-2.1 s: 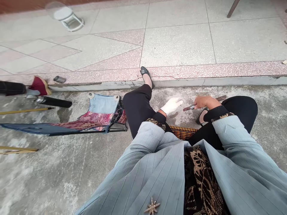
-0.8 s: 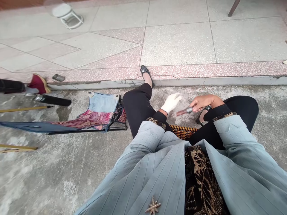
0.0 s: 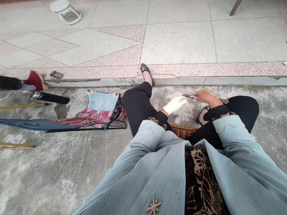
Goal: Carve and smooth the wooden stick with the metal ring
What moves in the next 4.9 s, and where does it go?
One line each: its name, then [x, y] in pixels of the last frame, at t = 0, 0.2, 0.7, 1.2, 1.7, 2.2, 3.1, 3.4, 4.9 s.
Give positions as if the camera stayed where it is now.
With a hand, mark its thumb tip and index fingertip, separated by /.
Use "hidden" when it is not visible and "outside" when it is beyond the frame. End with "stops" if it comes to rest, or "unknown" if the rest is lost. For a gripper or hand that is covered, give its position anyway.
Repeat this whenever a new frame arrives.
wooden stick with metal ring: [203, 99] [201, 105] [201, 89] [198, 97] [200, 90] [199, 108] [202, 105] [203, 90] [204, 103]
brown sandpaper strip: [174, 115] [174, 113] [179, 116] [179, 115] [180, 114] [180, 113] [179, 117] [182, 116] [181, 112]
left hand: [187, 101]/[186, 105] [185, 99]/[183, 103] [189, 104]/[186, 108] [185, 99]/[183, 103] [190, 108]/[186, 110] [184, 99]/[182, 102] [186, 103]/[184, 106] [187, 101]/[186, 106] [184, 99]/[183, 102]
right hand: [194, 100]/[197, 101] [193, 112]/[197, 111] [194, 87]/[197, 90] [192, 101]/[192, 103] [193, 89]/[196, 91] [194, 115]/[197, 114] [194, 112]/[197, 111] [198, 89]/[199, 92] [193, 107]/[198, 107]

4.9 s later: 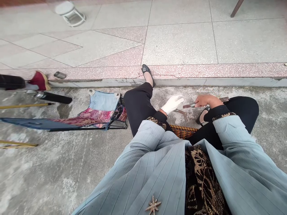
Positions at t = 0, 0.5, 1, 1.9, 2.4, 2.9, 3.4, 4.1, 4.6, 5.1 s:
wooden stick with metal ring: [204, 103] [202, 90] [201, 106] [197, 106] [199, 92] [197, 101] [202, 90] [197, 104] [203, 91] [203, 83]
brown sandpaper strip: [181, 112] [184, 113] [183, 115] [178, 118] [178, 119] [176, 117] [187, 111] [182, 112] [186, 115] [178, 109]
left hand: [184, 99]/[183, 103] [190, 105]/[188, 110] [187, 102]/[184, 106] [184, 98]/[183, 101] [189, 106]/[186, 109] [185, 101]/[184, 104] [191, 109]/[187, 112] [184, 100]/[183, 102] [192, 106]/[186, 113] [185, 85]/[182, 94]
right hand: [194, 108]/[198, 107] [195, 88]/[198, 91] [193, 113]/[198, 112] [194, 110]/[196, 111] [193, 91]/[196, 94] [193, 106]/[193, 107] [195, 89]/[197, 92] [194, 108]/[194, 109] [196, 90]/[198, 93] [196, 85]/[198, 89]

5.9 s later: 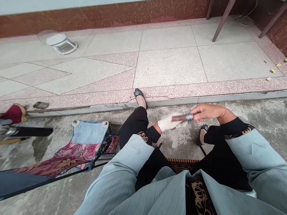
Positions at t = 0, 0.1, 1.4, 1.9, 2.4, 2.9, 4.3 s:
wooden stick with metal ring: [197, 116] [197, 111] [207, 112] [200, 120] [205, 112] [202, 112] [204, 107]
brown sandpaper strip: hidden hidden hidden hidden [180, 132] [175, 132] [187, 131]
left hand: [187, 117]/[184, 125] [186, 116]/[184, 125] [187, 126]/[183, 126] [187, 118]/[184, 124] [188, 122]/[186, 126] [186, 116]/[185, 123] [190, 123]/[187, 128]
right hand: [193, 122]/[196, 124] [192, 114]/[195, 117] [195, 116]/[198, 116] [197, 127]/[200, 127] [194, 115]/[197, 115] [197, 116]/[197, 117] [194, 106]/[196, 107]

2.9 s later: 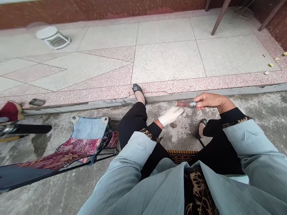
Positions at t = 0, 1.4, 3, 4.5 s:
brown sandpaper strip: [174, 125] [185, 124] [175, 125] [172, 128]
left hand: [184, 109]/[183, 116] [188, 117]/[185, 121] [180, 105]/[181, 109] [185, 114]/[184, 116]
right hand: [195, 108]/[196, 110] [192, 100]/[194, 101] [193, 105]/[193, 107] [194, 108]/[196, 109]

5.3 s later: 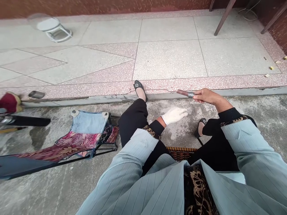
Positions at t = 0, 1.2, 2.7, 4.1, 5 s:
wooden stick with metal ring: [199, 97] [199, 101] [198, 105] [203, 114] [201, 120]
left hand: [187, 113]/[185, 116] [187, 111]/[185, 115] [184, 107]/[185, 110] [185, 121]/[184, 122] [185, 121]/[185, 122]
right hand: [191, 98]/[192, 100] [191, 103]/[193, 104] [193, 110]/[193, 112] [194, 121]/[197, 121] [194, 128]/[196, 127]

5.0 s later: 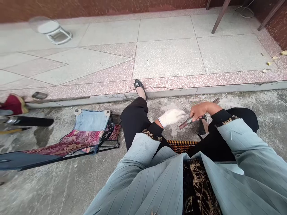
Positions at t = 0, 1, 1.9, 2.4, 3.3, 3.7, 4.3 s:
wooden stick with metal ring: [199, 114] [197, 115] [196, 111] [200, 103] [202, 105] [196, 103] [201, 107]
brown sandpaper strip: hidden [183, 116] [179, 124] [177, 124] [175, 126] [182, 119] [183, 120]
right hand: [192, 122]/[194, 122] [194, 121]/[193, 122] [192, 116]/[189, 118] [189, 106]/[192, 107] [191, 112]/[195, 112] [190, 106]/[190, 108] [192, 114]/[195, 114]

